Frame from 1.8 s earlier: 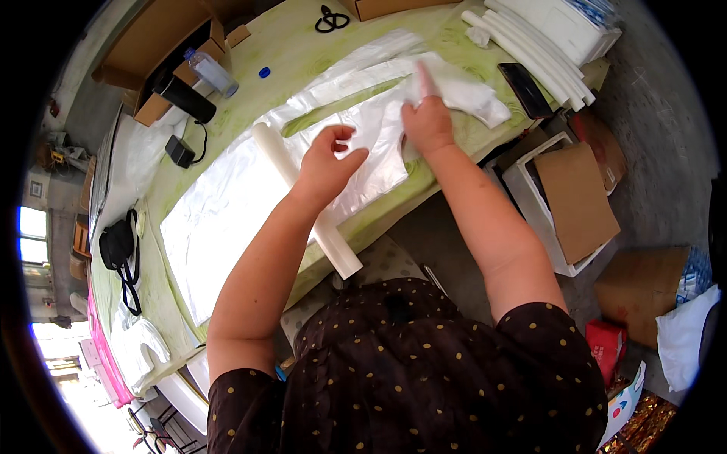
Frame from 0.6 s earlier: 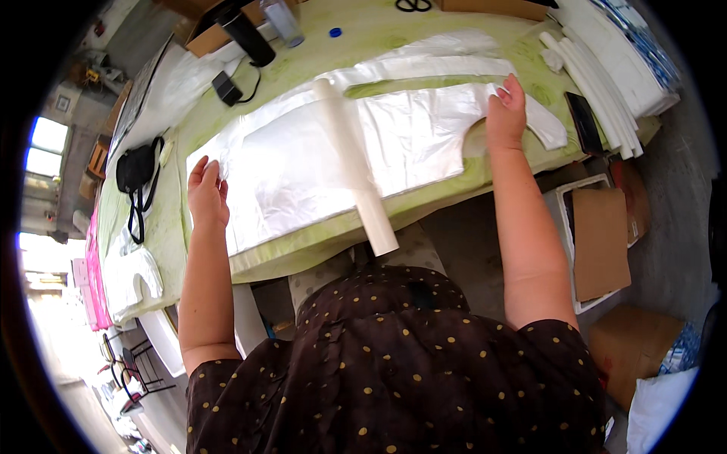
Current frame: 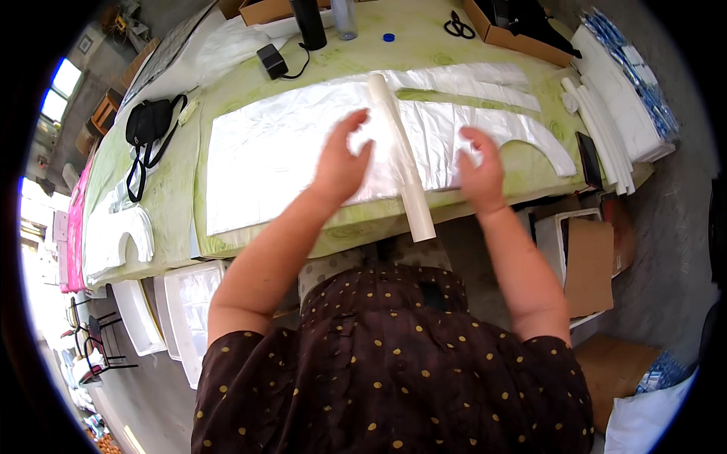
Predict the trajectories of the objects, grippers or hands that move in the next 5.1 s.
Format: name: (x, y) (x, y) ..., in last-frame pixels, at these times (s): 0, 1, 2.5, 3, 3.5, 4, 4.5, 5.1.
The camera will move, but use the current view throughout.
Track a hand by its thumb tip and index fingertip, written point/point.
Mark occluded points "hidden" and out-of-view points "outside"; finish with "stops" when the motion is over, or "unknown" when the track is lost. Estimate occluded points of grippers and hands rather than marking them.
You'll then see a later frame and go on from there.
white foam tube: (401, 153) (373, 159) (320, 171) (269, 177) (237, 181) (199, 197) (293, 203) (313, 198)
white plastic apron sheet: (369, 153) (368, 155) (299, 160) (262, 163) (235, 165) (200, 180) (292, 181) (308, 182)
left hand: (365, 144)/(356, 112) (385, 165)/(387, 145) (351, 183)/(361, 166) (308, 199)/(297, 165) (258, 180)/(236, 160) (214, 195)/(198, 196) (284, 180)/(302, 178) (336, 203)/(331, 200)
right hand: (465, 153)/(466, 133) (412, 171)/(406, 153) (327, 231)/(319, 214) (354, 271)/(347, 269) (371, 271)/(366, 267) (379, 268)/(373, 263) (333, 277)/(332, 219) (344, 281)/(338, 223)

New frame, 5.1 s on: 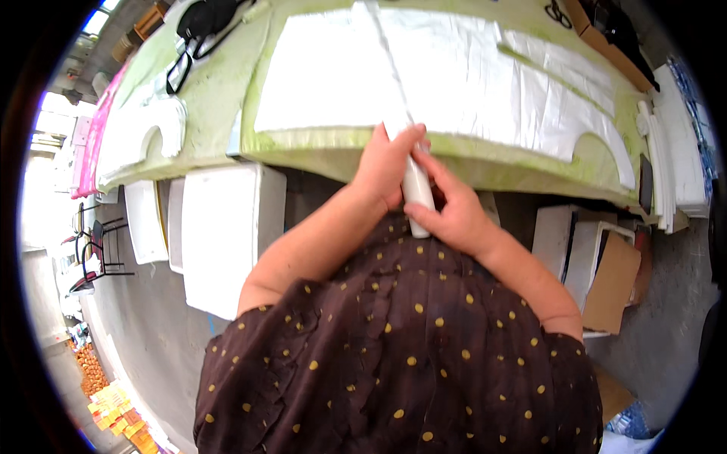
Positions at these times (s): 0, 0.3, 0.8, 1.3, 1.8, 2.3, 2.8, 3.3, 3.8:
white foam tube: (400, 113) (416, 94) (456, 126) (469, 137) (465, 138) (465, 133) (460, 133) (459, 127) (496, 187)
white plastic apron sheet: (394, 96) (410, 73) (449, 107) (461, 119) (459, 123) (461, 124) (454, 121) (455, 117) (450, 111)
left hand: (419, 127)/(411, 124) (446, 114)/(432, 102) (446, 48)/(414, 28) (417, 44)/(412, 41) (421, 49)/(415, 55) (415, 44)/(411, 49) (415, 42)/(403, 51) (414, 43)/(411, 47) (410, 46)/(403, 43)
right hand: (410, 211)/(418, 148) (435, 202)/(447, 144) (471, 218)/(481, 166) (491, 230)/(500, 179) (488, 229)/(497, 187) (488, 226)/(500, 167) (485, 229)/(485, 185) (481, 217)/(488, 163) (524, 296)/(534, 242)

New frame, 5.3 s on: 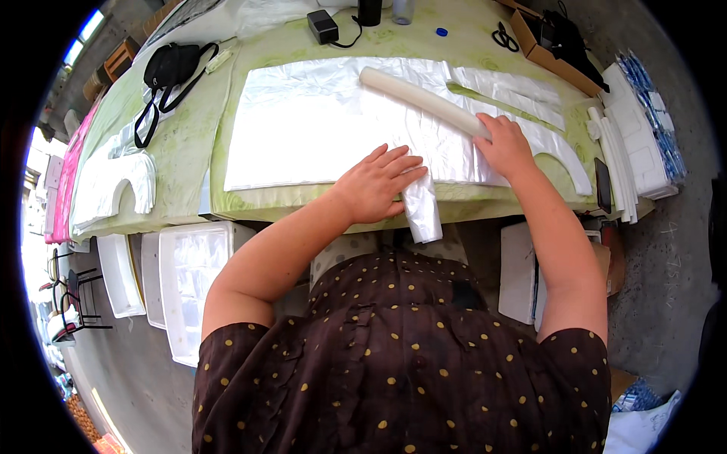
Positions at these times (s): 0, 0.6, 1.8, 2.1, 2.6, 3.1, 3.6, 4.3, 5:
white foam tube: (432, 104) (496, 142) (451, 123) (442, 107) (456, 124) (443, 230) (503, 135) (510, 144) (510, 144)
white plastic apron sheet: (416, 176) (410, 167) (405, 161) (406, 162) (399, 164) (395, 166) (402, 171) (411, 198) (407, 199)
left hand: (401, 203)/(423, 167) (390, 103)/(384, 80) (396, 182)/(411, 169) (394, 172)/(409, 157) (404, 83)/(408, 88) (407, 128)/(411, 113) (367, 195)/(397, 158) (382, 218)/(414, 188) (385, 185)/(416, 166)
right hand: (479, 139)/(481, 116) (520, 214)/(529, 189) (505, 153)/(502, 130) (498, 141)/(498, 117) (510, 157)/(508, 132) (512, 236)/(505, 212) (527, 183)/(534, 158) (414, 224)/(409, 225) (433, 227)/(438, 200)

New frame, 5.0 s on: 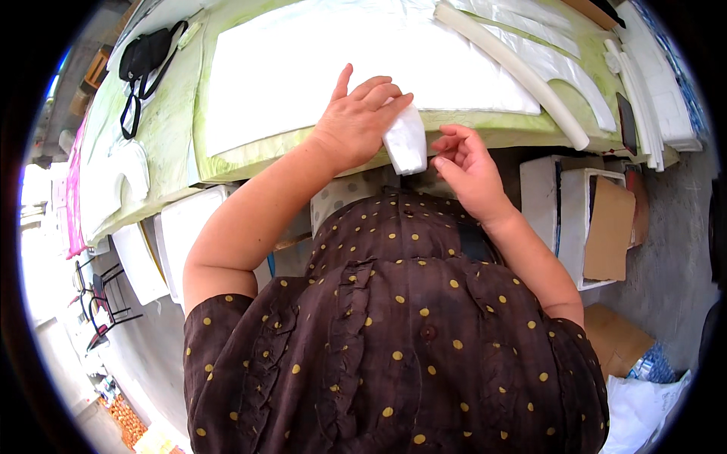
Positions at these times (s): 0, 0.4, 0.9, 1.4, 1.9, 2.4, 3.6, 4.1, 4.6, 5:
white plastic apron sheet: (403, 134) (393, 135) (393, 134) (402, 135) (397, 71) (378, 66) (403, 114) (400, 94) (401, 76) (405, 70)
left hand: (376, 121)/(409, 96) (375, 122)/(397, 89) (375, 127)/(400, 106) (374, 122)/(380, 87) (377, 95)/(358, 56) (374, 98)/(347, 54) (387, 142)/(409, 97) (377, 108)/(392, 78) (385, 76)/(378, 79) (388, 70)/(377, 79)
right hand: (434, 162)/(438, 132) (419, 153)/(402, 135) (402, 164)/(383, 151) (417, 126)/(402, 108) (404, 83)/(410, 83) (398, 79)/(407, 75) (433, 111)/(423, 93) (430, 115)/(421, 94) (422, 85)/(427, 86) (423, 72)/(428, 78)

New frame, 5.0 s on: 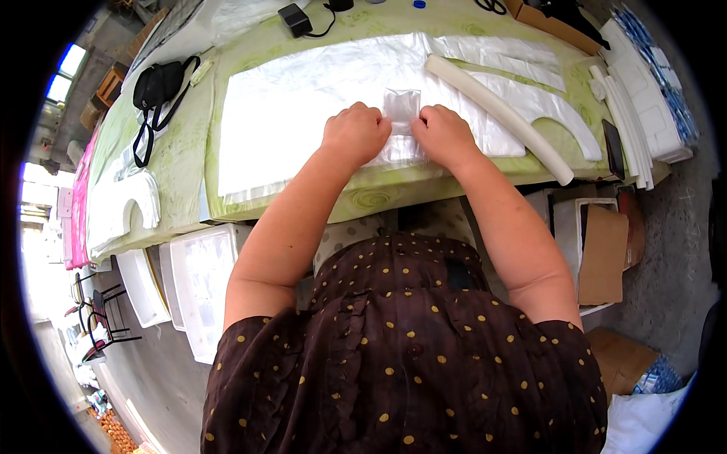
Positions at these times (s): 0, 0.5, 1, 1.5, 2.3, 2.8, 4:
white plastic apron sheet: (401, 119) (404, 123) (403, 124) (386, 194) (381, 215) (240, 266) hidden
left hand: (385, 121)/(376, 128) (410, 142)/(406, 104) (407, 144)/(404, 102) (382, 182)/(397, 180) (363, 206)/(357, 205) (224, 270)/(224, 262) (253, 340)/(252, 336)
right hand: (417, 121)/(422, 126) (416, 116)/(421, 106) (409, 122)/(408, 95) (406, 191)/(399, 165) (397, 194)/(395, 194) (381, 206)/(374, 203) (406, 198)/(398, 192)

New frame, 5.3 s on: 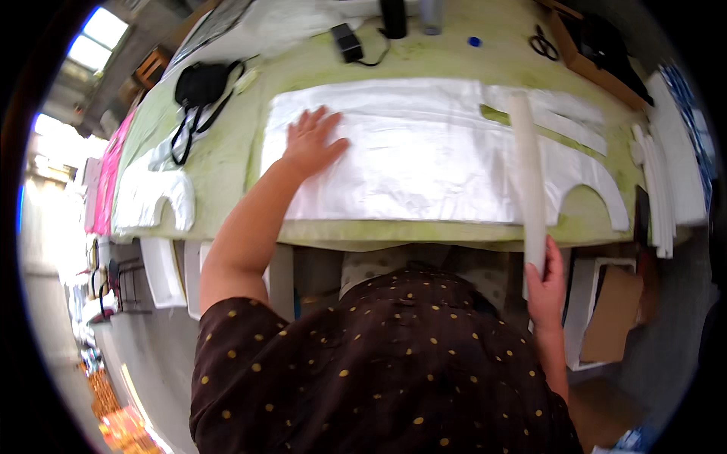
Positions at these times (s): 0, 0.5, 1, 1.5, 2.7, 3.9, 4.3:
white foam tube: (530, 187) (472, 163) (468, 175) (457, 173) (449, 175) stops
white plastic apron sheet: (449, 159) (449, 159) (449, 159) (449, 159) (465, 173) (462, 175) (460, 176)
left hand: (344, 144)/(335, 116) (337, 158)/(324, 128) (461, 207)/(474, 170) (486, 219)/(491, 194) (529, 147)/(528, 138) (536, 157)/(534, 151) (536, 157)/(537, 150)
right hand: (528, 266)/(546, 236) (471, 240)/(479, 204) (528, 214)/(542, 190) (532, 148)/(530, 140) (578, 171)/(579, 170) (572, 173)/(571, 158) (567, 172)/(565, 162)

